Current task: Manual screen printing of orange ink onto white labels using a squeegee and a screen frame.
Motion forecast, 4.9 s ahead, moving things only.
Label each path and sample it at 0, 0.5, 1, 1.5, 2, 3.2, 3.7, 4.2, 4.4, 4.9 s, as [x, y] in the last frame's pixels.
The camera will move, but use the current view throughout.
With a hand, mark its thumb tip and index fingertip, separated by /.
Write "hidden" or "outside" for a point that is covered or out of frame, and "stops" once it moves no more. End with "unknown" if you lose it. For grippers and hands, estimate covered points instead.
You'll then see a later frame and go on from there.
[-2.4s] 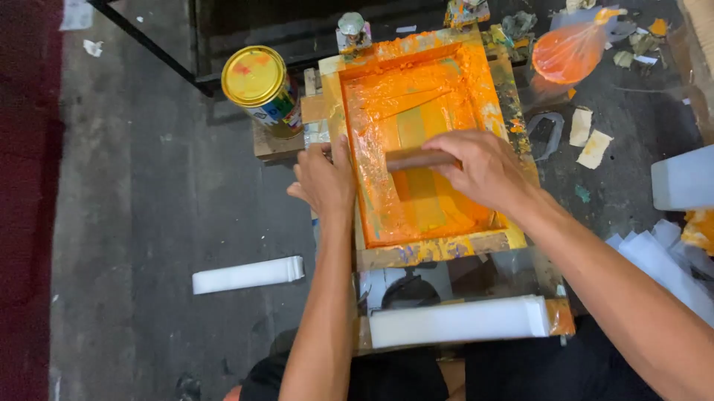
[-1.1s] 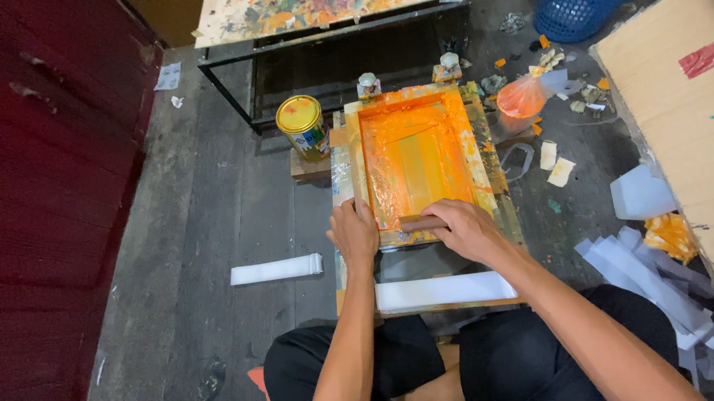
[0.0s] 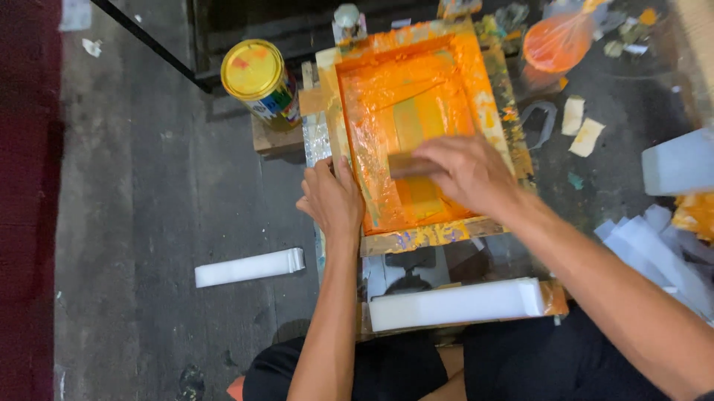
wooden squeegee: [422, 165] [433, 216] [434, 227] [427, 177] [417, 149] [432, 227] [437, 206] [427, 116] [433, 134] [442, 225]
left hand: [341, 156]/[335, 163] [345, 188]/[342, 195] [339, 197]/[342, 212] [339, 145]/[330, 150] [338, 142]/[330, 147] [354, 191]/[340, 190] [350, 186]/[340, 184] [349, 117]/[335, 136] [352, 124]/[340, 139] [354, 190]/[344, 196]
right hand: [431, 170]/[405, 164] [443, 224]/[437, 221] [441, 232]/[435, 230] [437, 182]/[417, 166] [429, 155]/[406, 143] [438, 235]/[430, 229] [448, 215]/[430, 204] [443, 122]/[422, 103] [451, 137]/[425, 126] [456, 227]/[441, 222]

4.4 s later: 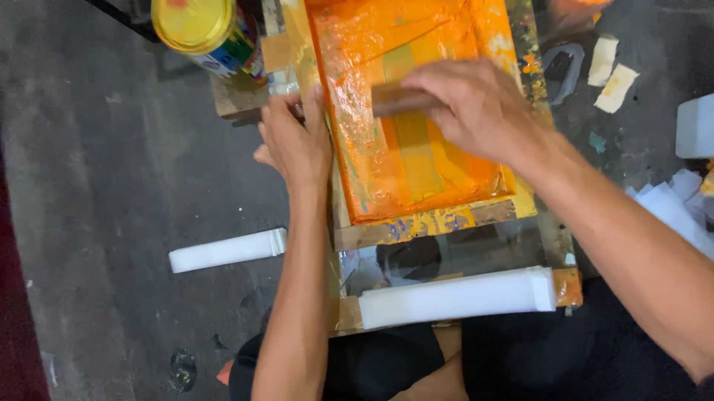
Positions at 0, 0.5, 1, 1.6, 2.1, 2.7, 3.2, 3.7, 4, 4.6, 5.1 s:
wooden squeegee: [415, 98] [425, 197] [422, 209] [424, 160] [412, 86] [426, 197] [429, 202] [498, 118] [506, 132] [481, 134] [481, 134]
wooden screen frame with orange ink: [411, 98] [411, 98] [411, 98] [411, 98] [411, 98] [411, 98] [411, 98] [411, 98] [409, 117] [426, 82] [419, 72]
translucent white label strip: hidden hidden hidden hidden hidden hidden hidden hidden hidden [420, 186] [387, 196]
left hand: [318, 88]/[307, 106] [327, 167]/[318, 174] [326, 174]/[319, 178] [321, 140]/[314, 154] [312, 75]/[302, 92] [335, 164]/[318, 174] [340, 173]/[323, 181] [340, 172]/[325, 180] [355, 210]/[331, 201] [333, 197]/[281, 168] [329, 187]/[276, 162]
right hand: [437, 100]/[404, 88] [443, 209]/[427, 204] [438, 227]/[427, 225] [440, 170]/[418, 155] [436, 93]/[403, 70] [452, 206]/[424, 201] [445, 221]/[439, 217] [488, 151]/[522, 104] [499, 166]/[570, 115] [446, 250]/[434, 233] [436, 240]/[436, 228]

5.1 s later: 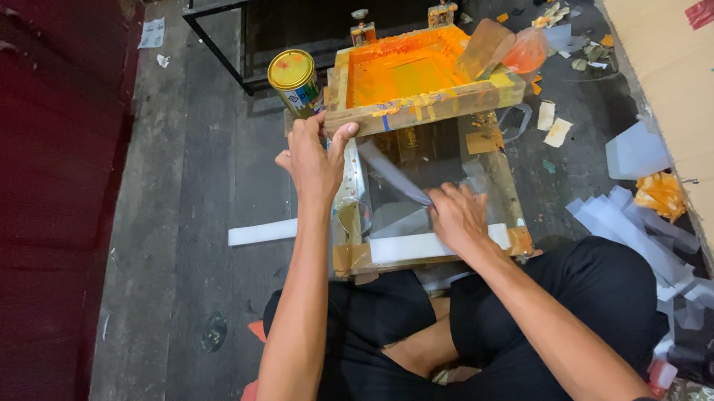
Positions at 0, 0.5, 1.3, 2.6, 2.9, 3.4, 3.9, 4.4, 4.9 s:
wooden screen frame with orange ink: [417, 76] [412, 111] [399, 110] stops
translucent white label strip: [395, 175] [440, 228] [272, 212] [264, 211] [262, 210] [257, 227] stops
translucent white label strip: hidden hidden hidden hidden hidden hidden [417, 236] [433, 228] [457, 213]
left hand: [358, 125]/[328, 116] [373, 199]/[347, 176] [235, 232]/[235, 227] [239, 213]/[223, 205] [254, 211]/[241, 200] [381, 245]/[367, 226] [386, 239]/[377, 237] [375, 228]/[373, 226] [393, 264]/[384, 221]
right hand: [430, 210]/[430, 202] [478, 229]/[465, 213] [307, 206]/[297, 193] [303, 198]/[304, 197] [297, 190]/[290, 185] [428, 229]/[423, 219] [435, 237]/[438, 221] [476, 227]/[475, 222] [498, 213]/[492, 203]

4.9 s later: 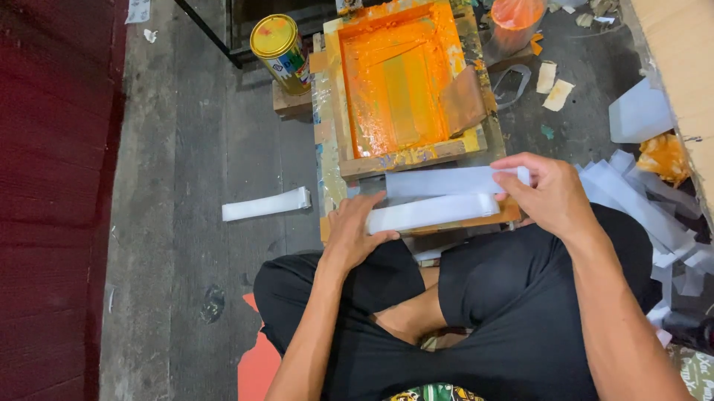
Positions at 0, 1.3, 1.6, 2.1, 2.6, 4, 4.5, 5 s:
wooden screen frame with orange ink: [402, 84] [392, 45] [393, 44] [395, 44] [395, 44] [403, 89] stops
translucent white label strip: [457, 182] [394, 130] [396, 127] [397, 126] [396, 126] hidden hidden hidden
left hand: [394, 238]/[384, 194] [315, 98]/[301, 90] [314, 96]/[300, 89] [314, 96]/[300, 88] [314, 97]/[300, 88] [410, 236]/[399, 201] [404, 237]/[396, 208] [407, 238]/[389, 200]
right hand: [499, 179]/[494, 170] [408, 176]/[406, 171] [406, 175]/[406, 168] [407, 176]/[408, 168] [407, 177]/[407, 171] [462, 220]/[454, 187] [468, 228]/[458, 200] [471, 221]/[473, 181]

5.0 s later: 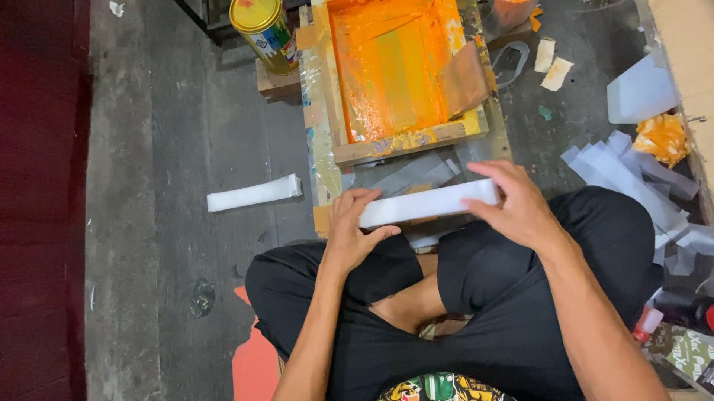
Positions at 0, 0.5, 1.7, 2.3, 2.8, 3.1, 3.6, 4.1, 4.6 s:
wooden squeegee: [464, 79] [464, 79] [464, 79] [464, 79] [453, 78] [393, 31] [394, 87] [405, 125] [406, 127]
left hand: [399, 228]/[380, 188] [357, 193]/[372, 178] [369, 211]/[355, 201] [352, 200]/[345, 195] [343, 138]/[337, 130] [364, 65]/[346, 19] [373, 103]/[381, 84] [383, 139]/[383, 130] [384, 141]/[388, 130]
right hand: [465, 208]/[468, 167] [490, 164]/[467, 151] [492, 185]/[495, 168] [498, 171]/[502, 165] [452, 96]/[471, 93] [407, 40]/[405, 22] [407, 86]/[402, 84] [413, 130]/[415, 101] [416, 132]/[422, 111]

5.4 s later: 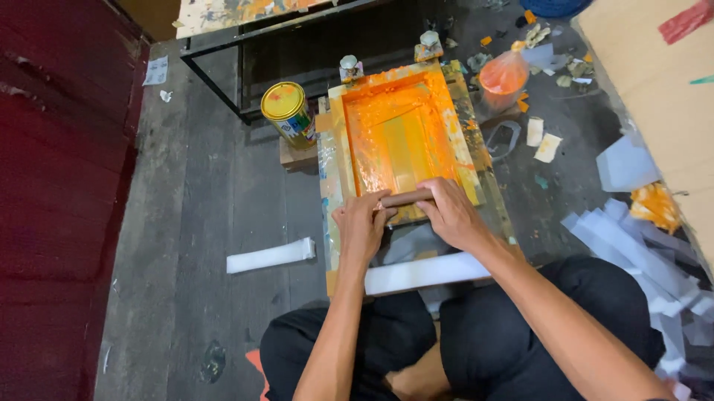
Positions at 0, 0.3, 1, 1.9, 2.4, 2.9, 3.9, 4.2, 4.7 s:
wooden squeegee: [406, 199] [397, 166] [398, 162] [405, 194] [393, 152] [387, 120] [404, 192] [403, 193] [388, 135]
left hand: [386, 214]/[389, 191] [371, 170]/[379, 163] [375, 173]/[381, 158] [390, 205]/[387, 196] [374, 163]/[378, 151] [362, 125]/[367, 115] [386, 205]/[383, 196] [384, 205]/[384, 196] [363, 140]/[370, 131]
right hand: [416, 203]/[419, 189] [412, 161]/[406, 152] [411, 158]/[404, 148] [422, 201]/[420, 184] [412, 152]/[409, 140] [403, 121]/[403, 110] [421, 199]/[427, 191] [420, 199]/[424, 190] [410, 132]/[404, 119]

